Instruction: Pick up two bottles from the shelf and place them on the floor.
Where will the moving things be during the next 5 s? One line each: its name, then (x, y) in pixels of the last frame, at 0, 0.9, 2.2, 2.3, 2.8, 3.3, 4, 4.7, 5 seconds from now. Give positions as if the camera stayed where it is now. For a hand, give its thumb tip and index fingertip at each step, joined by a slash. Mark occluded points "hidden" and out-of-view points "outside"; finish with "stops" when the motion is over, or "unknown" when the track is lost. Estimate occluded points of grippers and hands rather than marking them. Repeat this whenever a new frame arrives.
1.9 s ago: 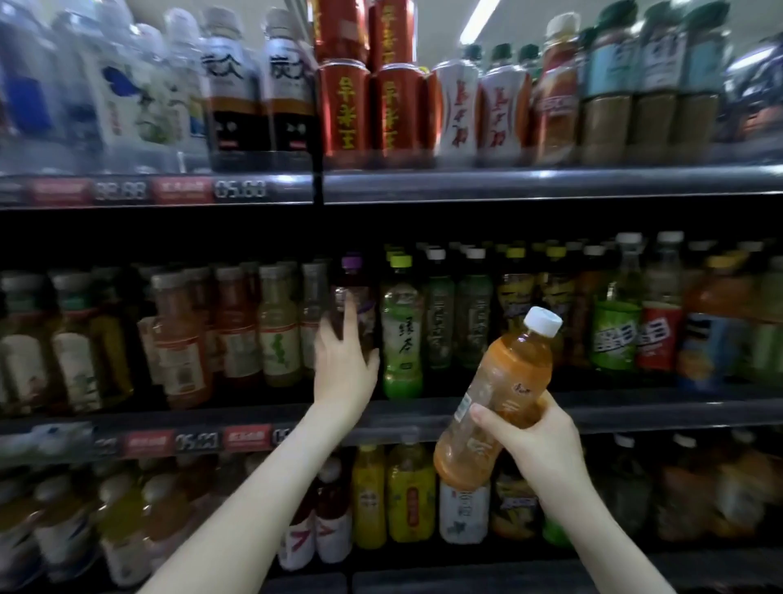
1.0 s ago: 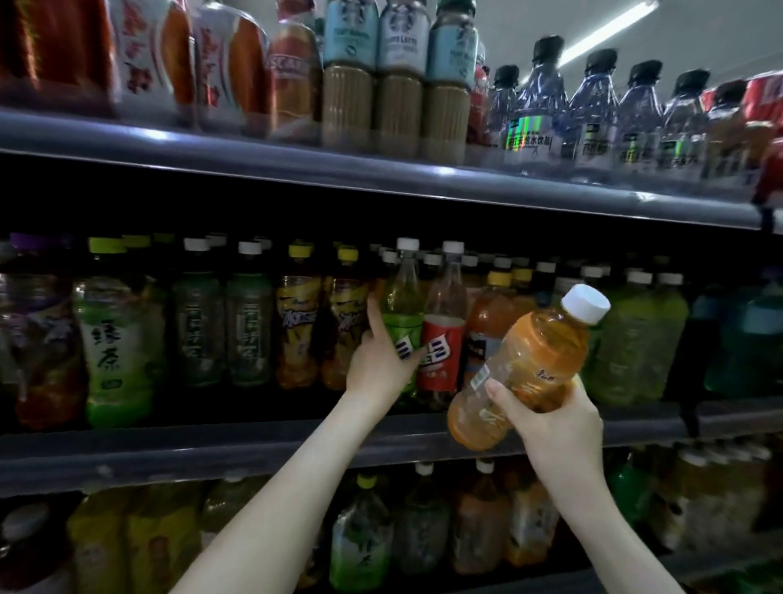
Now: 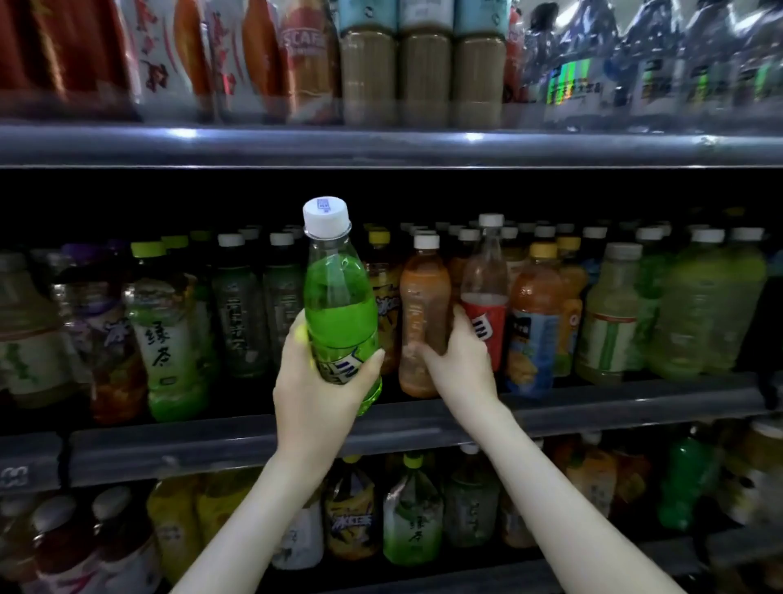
green soda bottle with white cap: (339, 309) outside outside outside outside stops
yellow tea bottle with white label: hidden outside outside outside outside outside outside (761, 315) (700, 322)
left hand: (384, 352)/(326, 304) outside outside outside outside outside outside (589, 360)/(581, 321) (550, 335)/(531, 290)
right hand: (410, 333)/(441, 303) outside outside outside outside outside outside (753, 355)/(749, 319) (675, 354)/(688, 324)

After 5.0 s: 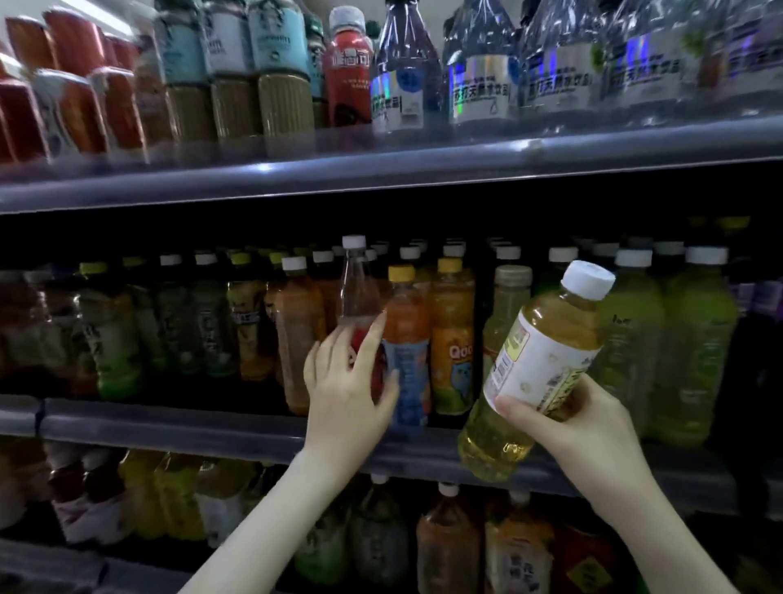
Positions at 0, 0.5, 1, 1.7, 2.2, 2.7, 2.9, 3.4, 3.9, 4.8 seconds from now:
yellow tea bottle with white label: (538, 371) (538, 360) (432, 345) (405, 333) (409, 324) stops
orange juice bottle with blue label: (405, 348) (408, 342) (237, 353) (245, 360) (368, 443) outside hidden outside outside outside
left hand: (391, 367)/(374, 316) (434, 350)/(382, 293) (279, 356)/(195, 332) (279, 381)/(224, 323) (405, 463)/(356, 360) unknown
right hand: (497, 407)/(525, 371) (488, 388)/(519, 357) (391, 365)/(426, 341) (394, 402)/(394, 319) (383, 477)/(400, 387) outside unknown

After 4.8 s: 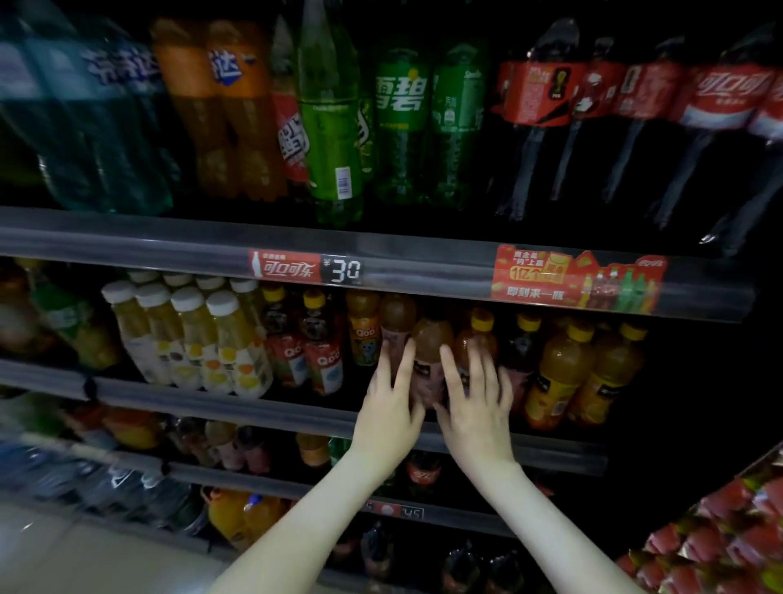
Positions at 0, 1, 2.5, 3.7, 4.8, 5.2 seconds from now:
left hand: (423, 393)/(410, 337) outside outside outside outside outside
right hand: (439, 408)/(452, 342) outside outside outside outside outside

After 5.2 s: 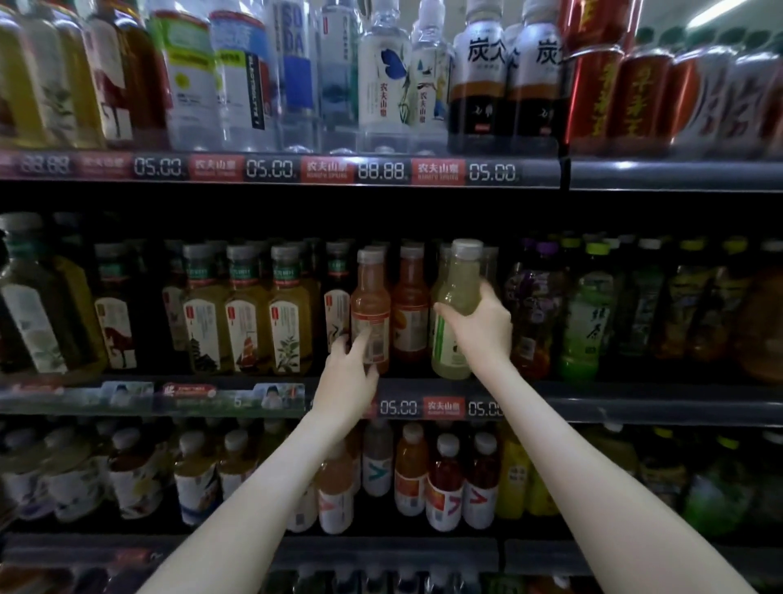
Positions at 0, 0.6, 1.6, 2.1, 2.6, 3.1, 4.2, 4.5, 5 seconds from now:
left hand: (372, 361)/(366, 318) (392, 385)/(385, 344) outside outside outside outside outside outside outside
right hand: (437, 301)/(462, 283) (430, 365)/(475, 309) outside outside outside outside outside outside outside

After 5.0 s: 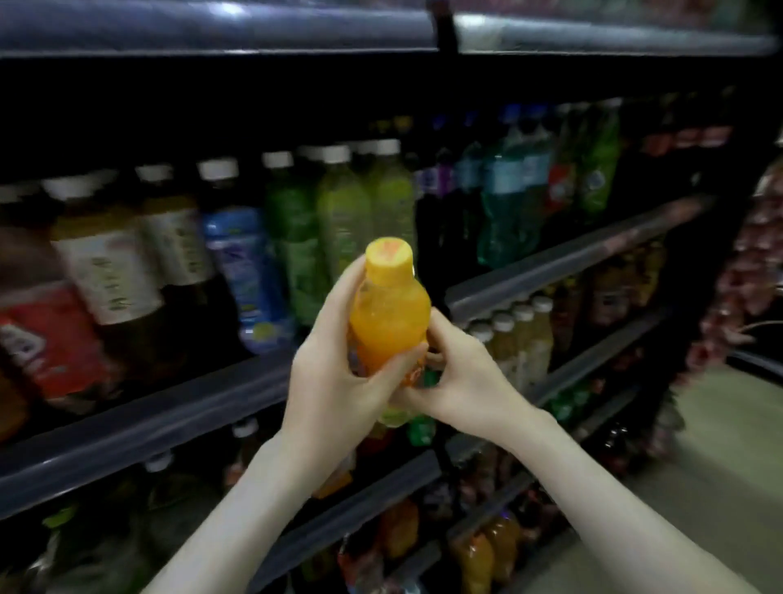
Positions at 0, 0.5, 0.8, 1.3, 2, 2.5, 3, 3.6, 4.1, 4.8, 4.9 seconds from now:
Qoo orange juice bottle with yellow cap: (389, 328) (662, 346) (647, 315) (598, 305) (580, 298) (584, 304) stops
left hand: (429, 346)/(380, 248) (652, 351)/(631, 310) (587, 344)/(580, 316) (562, 345)/(567, 304) (578, 339)/(572, 305) (626, 251)/(612, 238) (647, 251)/(641, 234) (619, 292)/(618, 263) (615, 297)/(610, 270) (627, 216)/(622, 191) (615, 218)/(611, 189)
right hand: (373, 380)/(377, 310) (638, 365)/(650, 343) (628, 328)/(640, 310) (588, 315)/(590, 298) (589, 322)/(586, 289) (623, 254)/(617, 239) (662, 238)/(654, 227) (628, 297)/(618, 261) (628, 303)/(615, 265) (648, 209)/(657, 173) (632, 199)/(640, 160)

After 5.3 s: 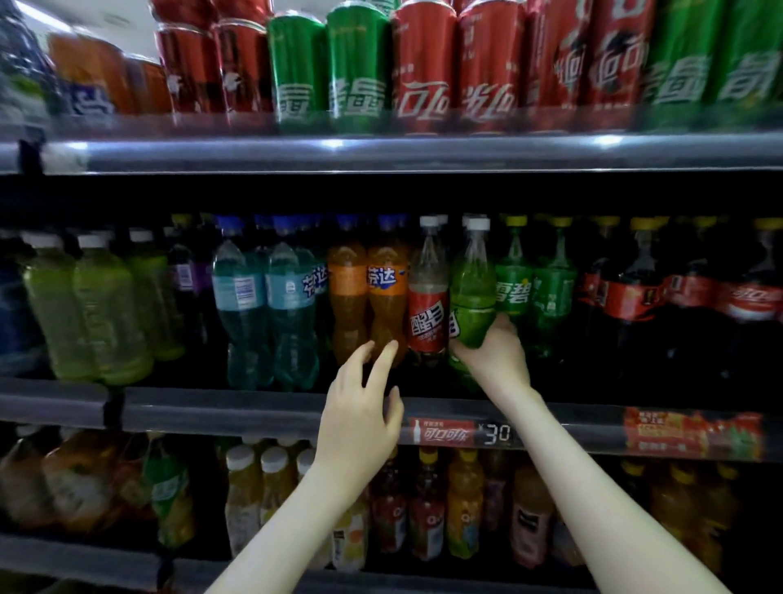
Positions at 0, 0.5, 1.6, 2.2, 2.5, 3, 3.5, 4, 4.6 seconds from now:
green-label tea bottle with yellow cap: hidden hidden outside outside outside outside outside (44, 577) (183, 506)
left hand: (391, 390)/(388, 344) (256, 473)/(246, 424) outside outside outside outside outside (38, 563)/(72, 503) (148, 526)/(158, 458)
right hand: (451, 340)/(483, 318) (299, 443)/(308, 392) outside outside outside outside outside (0, 578)/(58, 536) (148, 503)/(193, 481)

